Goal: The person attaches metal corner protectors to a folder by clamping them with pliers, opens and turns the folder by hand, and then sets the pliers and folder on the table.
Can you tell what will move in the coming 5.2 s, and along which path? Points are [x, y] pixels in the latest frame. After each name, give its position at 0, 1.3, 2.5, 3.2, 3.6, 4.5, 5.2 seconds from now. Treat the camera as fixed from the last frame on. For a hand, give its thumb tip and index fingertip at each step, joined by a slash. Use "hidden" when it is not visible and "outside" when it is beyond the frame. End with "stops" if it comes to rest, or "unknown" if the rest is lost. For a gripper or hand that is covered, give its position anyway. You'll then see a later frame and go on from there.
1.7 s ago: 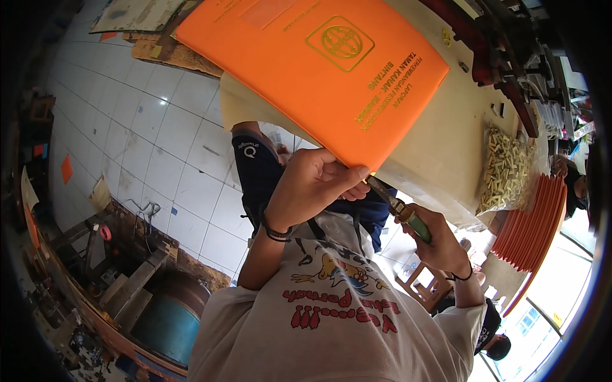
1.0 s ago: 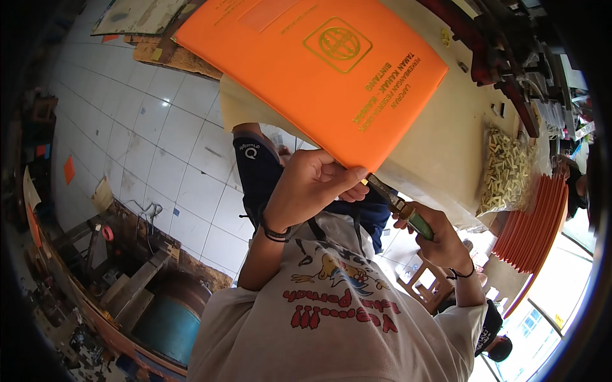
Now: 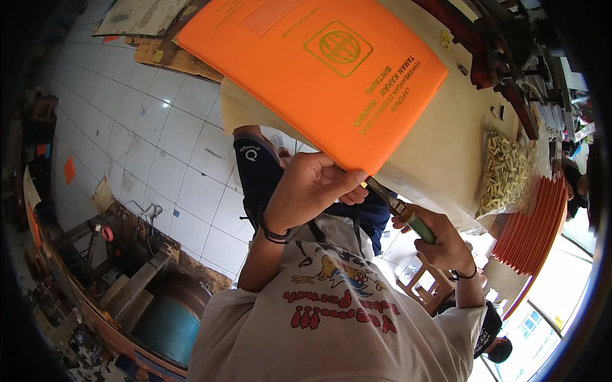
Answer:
orange folder with gold lettering: hidden [319, 58] [323, 54] [326, 51] [337, 51] [347, 61] [354, 53]
green-handled pliers: [404, 210] [404, 210] [404, 212] [421, 216] [438, 216] [441, 215] [456, 212]
right hand: [422, 243]/[399, 204] [422, 235]/[401, 222] [424, 245]/[400, 203] [439, 244]/[420, 216] [436, 248]/[432, 222] [426, 253]/[431, 231] [433, 245]/[443, 225]

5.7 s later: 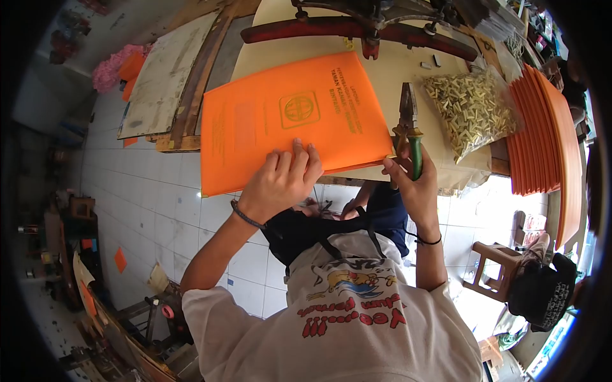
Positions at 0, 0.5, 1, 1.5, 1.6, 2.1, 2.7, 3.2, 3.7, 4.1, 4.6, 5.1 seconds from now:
orange folder with gold lettering: [289, 116] [291, 114] [291, 114] [293, 113] [297, 111] [304, 112] stops
green-handled pliers: [407, 132] [403, 132] [403, 130] [409, 126] [416, 133] [423, 210] [419, 204] [418, 203] [417, 200] [417, 202] [412, 197] [410, 198]
left hand: [313, 166]/[306, 146] [316, 167]/[310, 146] [328, 193]/[329, 179] [354, 147]/[378, 147] [362, 146]/[382, 142] [367, 148]/[386, 144] [369, 149]/[390, 148] stops
right hand: [387, 160]/[398, 156] [388, 159]/[400, 157] [387, 156]/[398, 155] [393, 156]/[404, 153] [403, 156]/[411, 155] [415, 241]/[408, 223] [405, 235]/[400, 214] [416, 231]/[405, 213] [418, 234]/[405, 210] [419, 225]/[411, 222] [409, 230]/[402, 220] [409, 238]/[397, 212]

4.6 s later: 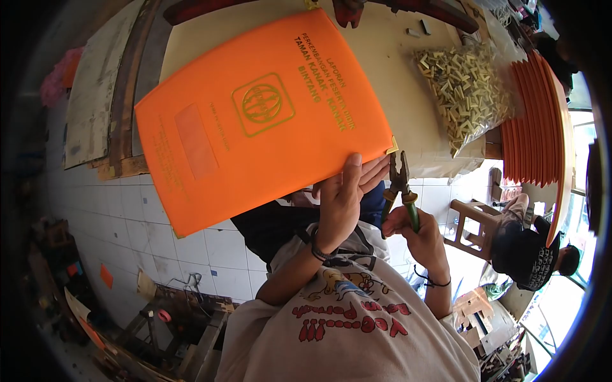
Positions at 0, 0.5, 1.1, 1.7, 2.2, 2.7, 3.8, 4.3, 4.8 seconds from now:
green-handled pliers: [401, 195] [400, 196] [408, 207] [411, 202] [410, 202] [410, 201] [410, 205] stops
right hand: [399, 232]/[391, 222] [400, 241]/[386, 215] [402, 254]/[391, 218] [406, 251]/[392, 210] [406, 236]/[394, 218] [407, 228]/[399, 220] [405, 255]/[393, 214] [406, 249]/[386, 211] [399, 251]/[388, 215]

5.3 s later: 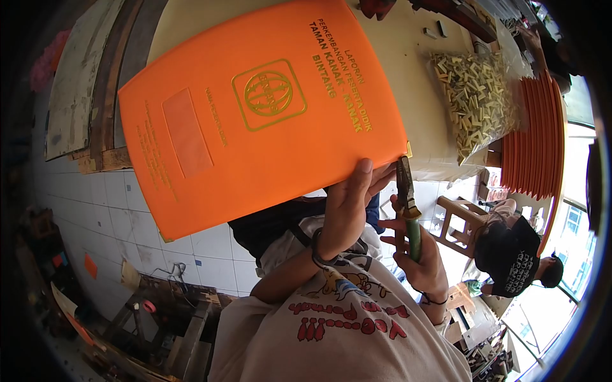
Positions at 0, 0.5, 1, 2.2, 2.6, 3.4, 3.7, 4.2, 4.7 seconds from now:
right hand: [398, 256]/[389, 218] [397, 258]/[387, 219] [403, 263]/[395, 220] [401, 237]/[396, 225] [404, 242]/[397, 225] [398, 264]/[387, 219] [394, 251]/[388, 225] stops

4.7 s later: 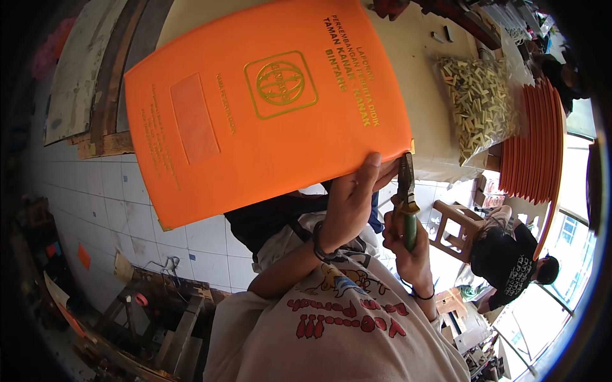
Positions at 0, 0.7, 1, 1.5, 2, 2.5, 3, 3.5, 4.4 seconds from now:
orange folder with gold lettering: [266, 95] [271, 93] [273, 88] [281, 112] [287, 123] [265, 132] [220, 125] [197, 80] [213, 82]
green-handled pliers: [407, 205] [431, 208] [440, 206] [433, 215] [430, 216] [426, 211] [413, 205] [369, 206] [335, 230]
left hand: [371, 155]/[392, 142] [397, 160]/[403, 144] [388, 147]/[403, 139] [365, 199]/[385, 188] [379, 184]/[405, 190] [373, 210]/[387, 209] [277, 226]/[293, 212] [194, 186]/[229, 177] [275, 211]/[276, 181]
right hand: [393, 244]/[387, 221] [420, 256]/[410, 214] [428, 250]/[420, 210] [422, 254]/[417, 223] [418, 249]/[417, 216] [423, 248]/[414, 232] [412, 244]/[397, 220] [375, 236]/[369, 229] [353, 262]/[327, 245]

